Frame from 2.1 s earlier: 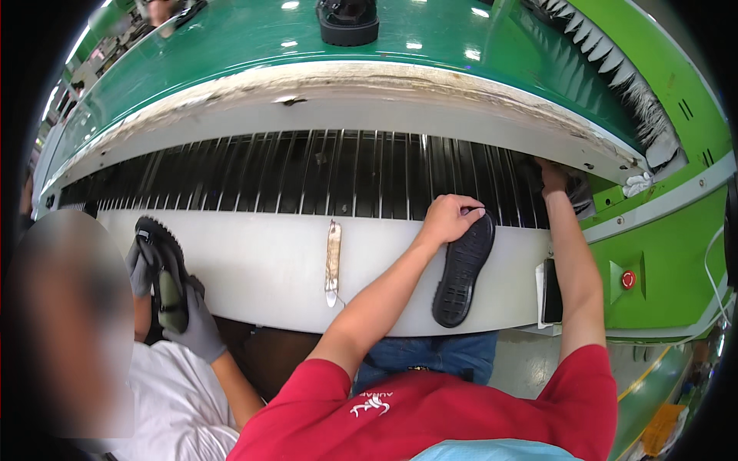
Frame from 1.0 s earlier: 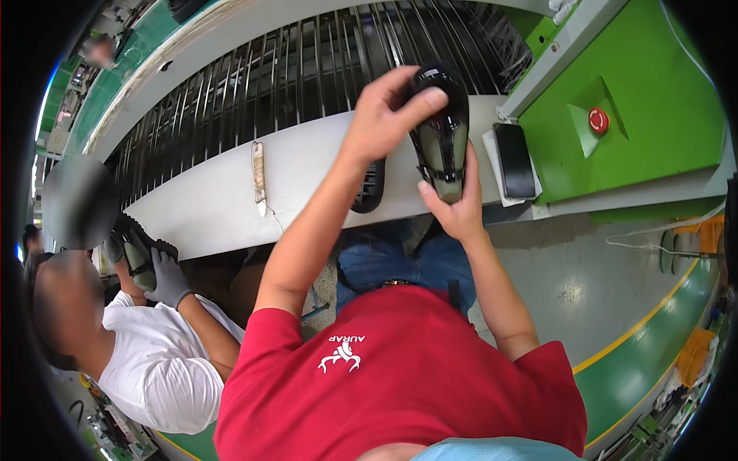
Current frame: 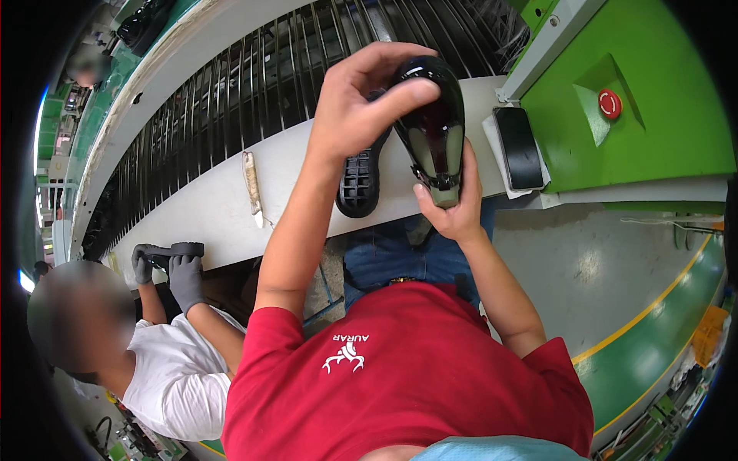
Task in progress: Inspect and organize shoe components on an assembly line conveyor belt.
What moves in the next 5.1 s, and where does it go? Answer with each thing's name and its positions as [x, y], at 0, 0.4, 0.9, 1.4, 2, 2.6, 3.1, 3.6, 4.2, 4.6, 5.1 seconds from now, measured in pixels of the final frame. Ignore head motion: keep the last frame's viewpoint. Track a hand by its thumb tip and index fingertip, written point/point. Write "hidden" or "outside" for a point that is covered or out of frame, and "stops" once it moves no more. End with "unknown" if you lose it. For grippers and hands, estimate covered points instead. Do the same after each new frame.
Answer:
black rubber sole: [360, 173] [359, 144] [352, 126] [343, 144] [342, 112] [334, 190] [351, 93] [355, 93] [356, 93] [355, 94] [344, 111]
glossy black shoe upper on green last: [432, 129] [460, 115] [468, 117] [419, 173] [391, 183] [389, 160] [387, 173] stops
left hand: [431, 90]/[429, 56] [361, 76]/[361, 73] [288, 60]/[324, 41] [336, 114]/[346, 68] [399, 150]/[359, 75] [346, 77]/[358, 51] [394, 131]/[354, 60] [389, 138]/[351, 72] [389, 135]/[351, 74] [387, 140]/[351, 78] [390, 133]/[361, 78]
right hand: [423, 186]/[463, 133] [438, 171]/[471, 127] [442, 171]/[474, 130] [405, 248]/[438, 179] [395, 248]/[423, 183] [397, 227]/[423, 161] [399, 242]/[427, 173] [395, 247]/[422, 178] [396, 245]/[422, 175] stops

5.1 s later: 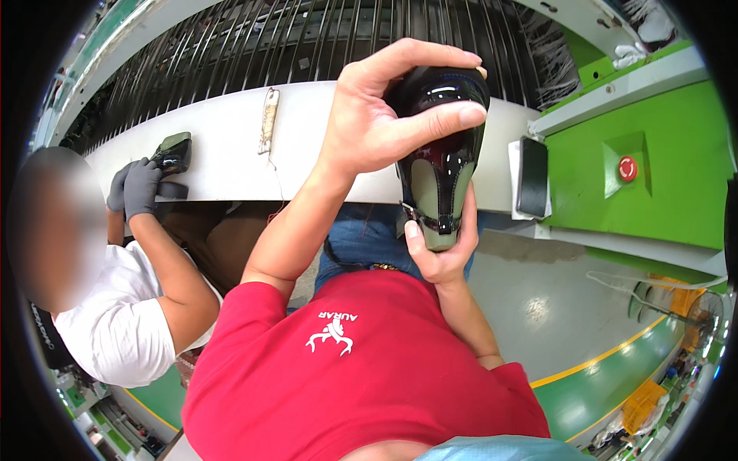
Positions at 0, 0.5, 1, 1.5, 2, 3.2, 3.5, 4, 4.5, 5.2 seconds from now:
black rubber sole: [413, 83] [489, 103] [476, 107] [418, 89] [389, 167] [451, 150] [456, 143] [457, 73] [468, 137] [475, 209]
glossy black shoe upper on green last: [441, 156] [517, 158] [511, 152] [461, 134] [362, 213] [411, 183] [414, 182] [407, 107] [462, 122] [487, 166]
left hand: [480, 118]/[474, 62] [467, 147]/[469, 95] [461, 134]/[467, 98] [419, 122]/[405, 64] [291, 131]/[346, 116] [392, 100]/[391, 64] [406, 95]/[400, 60] [396, 12]/outside [509, 50]/outside [451, 170]/[455, 88]
right hand: [412, 228]/[459, 168] [478, 233]/[498, 183] [492, 224]/[497, 181] [437, 219]/[482, 154] [410, 185]/[432, 142] [449, 104]/[432, 96] [458, 129]/[448, 107] [390, 211]/[464, 170] [437, 210]/[515, 169] [485, 170]/[503, 130]

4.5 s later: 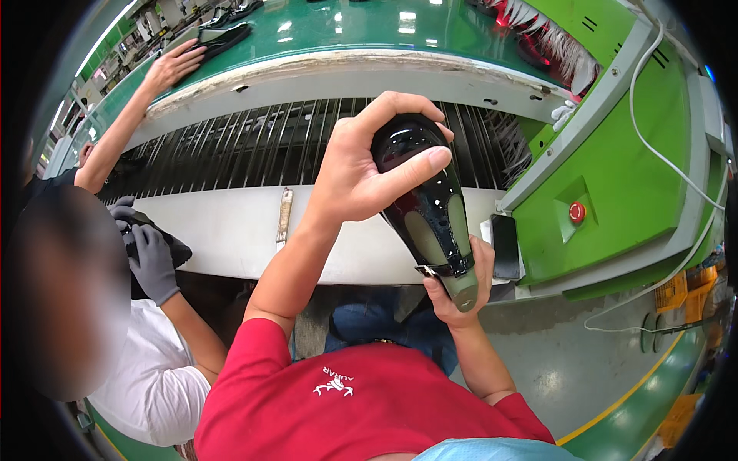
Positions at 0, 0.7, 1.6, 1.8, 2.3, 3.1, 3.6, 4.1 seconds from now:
black rubber sole: [432, 220] [445, 271] [441, 196] [442, 196] [443, 198] [416, 209] [387, 266] [384, 273]
glossy black shoe upper on green last: [424, 207] [451, 237] [407, 199] [408, 200] [414, 202] [382, 211] [372, 242] [368, 249]
left hand: [440, 156]/[437, 115] [428, 246]/[425, 184] [419, 212]/[393, 169] [419, 211]/[386, 177] [427, 213]/[404, 167] [399, 237]/[380, 181] [360, 284]/[352, 222] [373, 288]/[363, 239]
right hand: [420, 276]/[472, 234] [452, 241]/[461, 209] [472, 152]/[418, 134] [464, 150]/[415, 139] [458, 155]/[421, 146] [412, 196]/[401, 177] [394, 265]/[392, 229] [396, 270]/[392, 251]

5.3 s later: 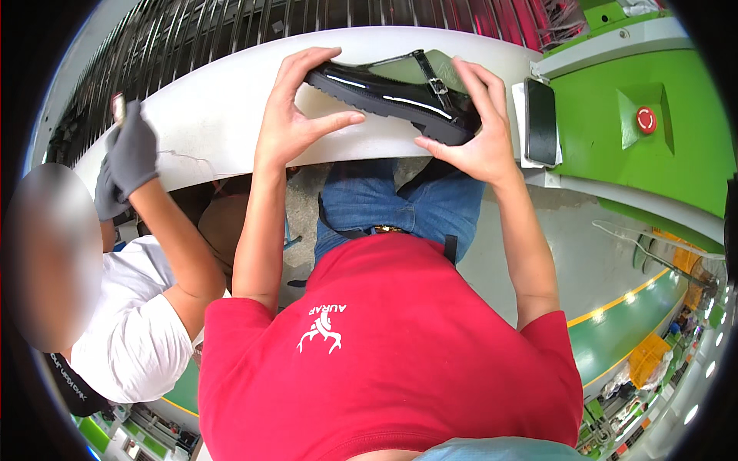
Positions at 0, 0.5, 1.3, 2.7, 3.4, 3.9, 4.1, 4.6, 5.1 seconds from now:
left hand: [359, 121]/[337, 55] [375, 121]/[354, 70] unknown
right hand: [425, 140]/[455, 60] [413, 151]/[454, 70] unknown

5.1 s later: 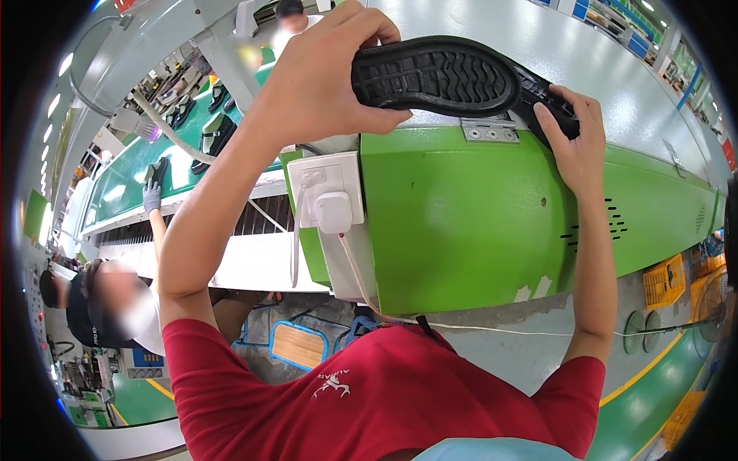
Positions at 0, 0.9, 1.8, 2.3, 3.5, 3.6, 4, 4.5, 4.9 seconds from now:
black rubber sole: [432, 78] [358, 37] [223, 44] [241, 82] [199, 116] [204, 111] [321, 75] [418, 51] [455, 39]
black rubber sole: [536, 95] [542, 64] [599, 74] [609, 57] [586, 76] [586, 77] [565, 62] [537, 69] [501, 76]
black rubber sole: [530, 118] [531, 100] stops
left hand: [401, 113]/[387, 49] [365, 85]/[320, 52] [182, 75]/[299, 34] [149, 103]/[325, 46] [166, 148]/[265, 75] [171, 142]/[273, 71] [310, 52]/[348, 50] [444, 44]/[414, 36] outside
right hand: [541, 108]/[555, 88] [545, 134]/[616, 113] [652, 130]/[601, 105] [652, 129]/[601, 98] [641, 115]/[597, 90] [642, 115]/[598, 90] [623, 96]/[579, 77] [534, 86]/[555, 70] [489, 98]/[521, 63]

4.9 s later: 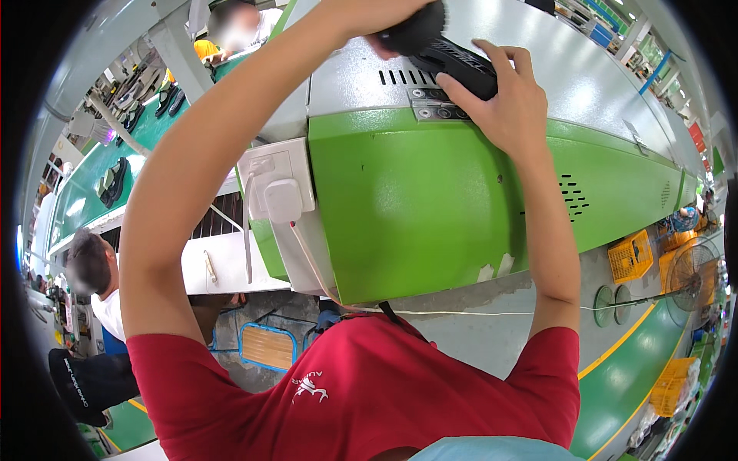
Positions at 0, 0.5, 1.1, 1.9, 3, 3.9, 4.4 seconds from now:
black rubber sole: [413, 28] [455, 63] [458, 33] [499, 84] [250, 59] hidden hidden
black rubber sole: [459, 63] [482, 50] [470, 21] [508, 75] [250, 49] hidden hidden
black rubber sole: [488, 82] [488, 82] [422, 38] [477, 84] [251, 69] hidden hidden
left hand: outside [461, 3]/[440, 16] [133, 321]/[136, 285] [179, 206]/[183, 206] [213, 175]/[210, 177] [213, 173]/[210, 173] [267, 216]/[263, 208]
right hand: [446, 83]/[479, 48] [492, 65]/[506, 43] [435, 50]/[476, 22] [482, 100]/[523, 77] [163, 334]/[158, 299] [318, 105]/[342, 91] [278, 119]/[295, 111]

